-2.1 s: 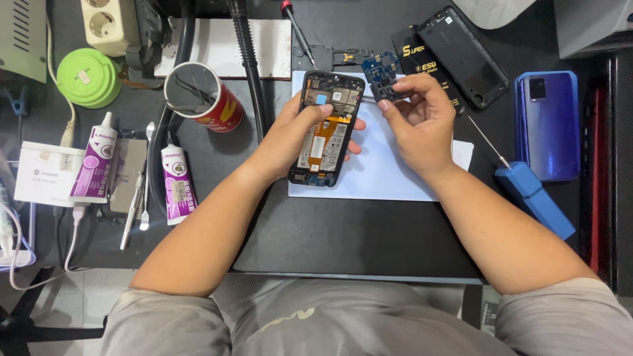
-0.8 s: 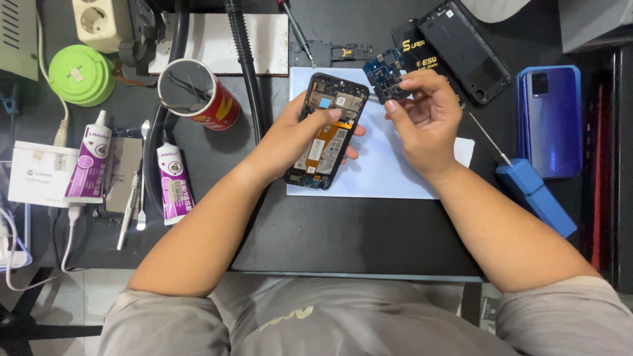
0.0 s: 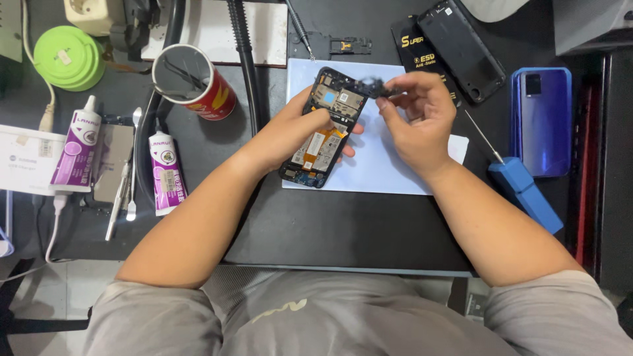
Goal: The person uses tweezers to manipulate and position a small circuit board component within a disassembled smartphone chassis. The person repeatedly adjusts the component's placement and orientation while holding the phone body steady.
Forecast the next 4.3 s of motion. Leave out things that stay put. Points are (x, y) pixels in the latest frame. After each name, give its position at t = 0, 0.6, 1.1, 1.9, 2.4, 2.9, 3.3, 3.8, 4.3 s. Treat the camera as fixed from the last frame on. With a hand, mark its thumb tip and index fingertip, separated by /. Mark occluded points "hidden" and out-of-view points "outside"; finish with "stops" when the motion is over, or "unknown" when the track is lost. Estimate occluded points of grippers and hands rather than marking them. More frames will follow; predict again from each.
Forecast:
opened black smartphone chassis: (324, 129) (324, 129) (324, 129) (325, 131) (324, 138) (329, 141) stops
small blue circuit board: (376, 88) (385, 91) (397, 71) (400, 54) (401, 55) (401, 54) (393, 70) (384, 80) (378, 83)
left hand: (328, 117)/(350, 97) (331, 117)/(350, 100) (332, 120)/(351, 99) (343, 108)/(351, 99) (355, 141)/(334, 91) (345, 158)/(350, 78) (348, 164)/(354, 98) (349, 171)/(359, 104) (357, 152)/(349, 89)
right hand: (380, 103)/(396, 87) (398, 99)/(407, 101) (396, 92)/(419, 76) (401, 84)/(422, 61) (403, 83)/(425, 59) (403, 82)/(428, 58) (399, 82)/(411, 77) (394, 92)/(404, 92) (390, 96)/(398, 93)

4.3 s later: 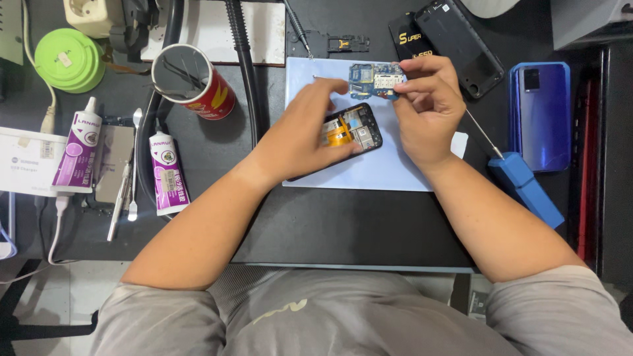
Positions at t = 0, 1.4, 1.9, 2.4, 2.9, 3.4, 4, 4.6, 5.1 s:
small blue circuit board: (377, 80) (353, 84) (350, 83) (350, 86) (349, 85) (350, 89) (354, 91) (358, 93) (330, 76)
left hand: (357, 149)/(348, 86) (329, 92)/(322, 88) (328, 84)/(325, 87) (339, 111)/(337, 64) (340, 111)/(334, 66) (342, 113)/(334, 66) (347, 118)/(336, 75) (352, 120)/(339, 74) (337, 101)/(328, 58)
right hand: (389, 93)/(397, 89) (369, 97)/(378, 82) (361, 113)/(376, 73) (362, 111)/(373, 73) (364, 110)/(374, 74) (364, 112)/(376, 76) (367, 114)/(381, 77) (371, 114)/(386, 77) (376, 97)/(385, 73)

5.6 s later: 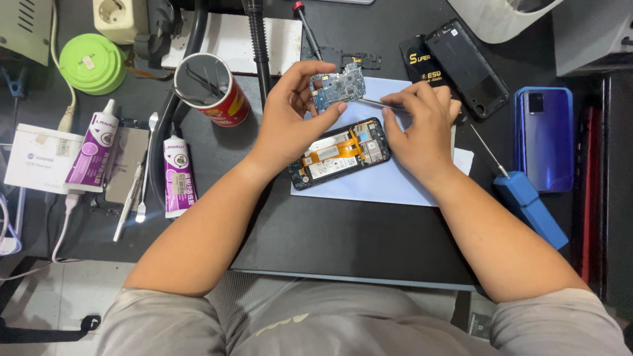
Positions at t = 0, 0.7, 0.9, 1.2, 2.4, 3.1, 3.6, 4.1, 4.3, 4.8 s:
long metal tweezers: (396, 107) (434, 73) (468, 57) (481, 69) (469, 87) (459, 94) (455, 90) (446, 86) (447, 87) (467, 85)
left hand: (343, 110)/(334, 70) (344, 111)/(336, 74) (345, 113)/(339, 76) (346, 112)/(337, 76) (345, 113)/(339, 76) (346, 115)/(338, 81) stops
right hand: (384, 112)/(383, 104) (420, 95)/(416, 83) (444, 93)/(430, 84) (464, 92)/(440, 89) (421, 84)/(438, 73) (414, 100)/(431, 84) (413, 108)/(431, 84) (409, 102)/(419, 83) (409, 96)/(419, 84) (430, 80)/(441, 73)

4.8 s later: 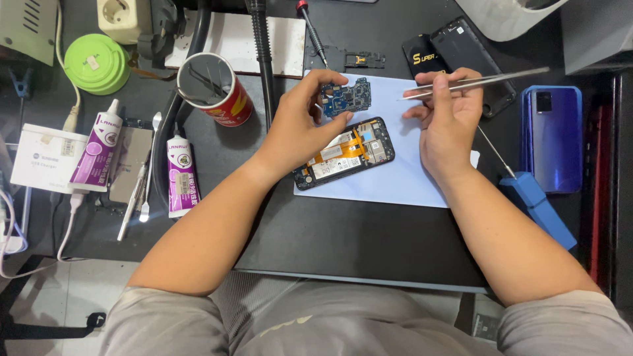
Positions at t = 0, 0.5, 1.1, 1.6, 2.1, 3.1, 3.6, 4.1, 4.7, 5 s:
small blue circuit board: (345, 97) (345, 97) (350, 100) (351, 100) (352, 102) (356, 107) (356, 107) (358, 109) stops
long metal tweezers: (475, 83) (450, 86) (445, 94) (450, 94) (454, 96) (442, 92) (449, 99) (454, 101) (447, 105) (444, 107)
left hand: (350, 116)/(344, 83) (350, 117)/(345, 84) (354, 120)/(349, 85) (357, 121)/(348, 87) (359, 124)/(350, 93) (359, 129)/(354, 95) (359, 130)/(354, 95) (358, 130)/(360, 92) stops
right hand: (437, 78)/(448, 71) (410, 99)/(425, 81) (399, 104)/(416, 91) (403, 104)/(420, 89) (402, 104)/(420, 92) (406, 105)/(418, 91) (410, 104)/(426, 91) (406, 106)/(424, 94) (403, 109)/(419, 99) (401, 111)/(417, 102)

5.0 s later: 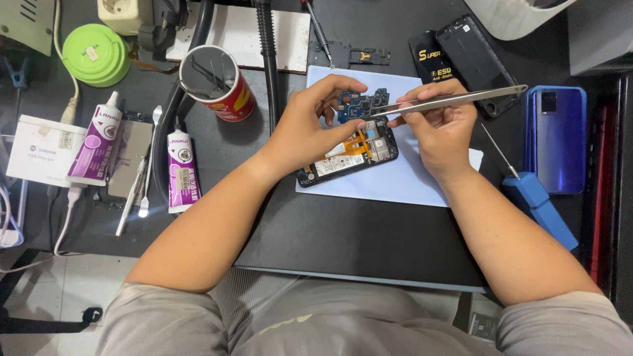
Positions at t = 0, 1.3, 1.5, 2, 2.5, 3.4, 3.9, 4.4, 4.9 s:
small blue circuit board: (363, 106) (364, 109) (364, 109) (365, 108) (368, 112) (364, 102) (365, 111) (373, 129) (372, 127)
long metal tweezers: (448, 101) (443, 97) (443, 97) (445, 94) (444, 96) (458, 89) (472, 84) (440, 103) (447, 95)
left hand: (364, 127)/(364, 89) (363, 128)/(365, 92) (362, 129)/(365, 93) (364, 130)/(365, 91) (366, 142)/(366, 93) (362, 124)/(362, 95) (362, 129)/(369, 104) (370, 144)/(379, 126) (369, 140)/(379, 124)
right hand: (404, 105)/(421, 96) (406, 106)/(420, 92) (406, 105)/(420, 91) (410, 102)/(423, 88) (409, 104)/(422, 91) (435, 96)/(439, 84) (424, 114)/(449, 100) (382, 131)/(423, 117) (392, 128)/(426, 113)

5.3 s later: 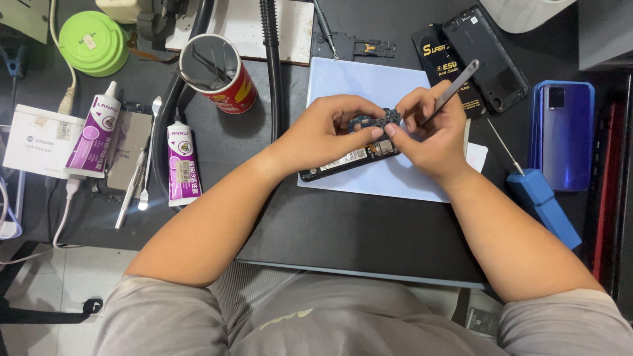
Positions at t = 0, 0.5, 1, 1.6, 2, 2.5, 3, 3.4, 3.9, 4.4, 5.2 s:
small blue circuit board: (374, 122) (372, 120) (371, 117) (365, 102) (365, 102) (365, 102) (365, 102) (366, 104) stops
long metal tweezers: (447, 95) (438, 101) (453, 91) (472, 93) (466, 99) (467, 96) (469, 88) (483, 86) (446, 126) stops
left hand: (378, 136)/(384, 122) (373, 122)/(379, 112) (370, 116)/(371, 105) (360, 97)/(356, 91) (360, 98)/(357, 91) (360, 99)/(357, 91) (360, 99)/(357, 90) (361, 101)/(358, 93) (366, 109)/(362, 101) (365, 106)/(361, 98) (364, 104)/(360, 96)
right hand: (389, 128)/(427, 114) (385, 134)/(420, 115) (413, 105)/(426, 109) (425, 84)/(443, 72) (418, 87)/(429, 78) (431, 82)/(435, 71) (427, 83)/(434, 70) (436, 85)/(447, 70) (398, 116)/(418, 110) stops

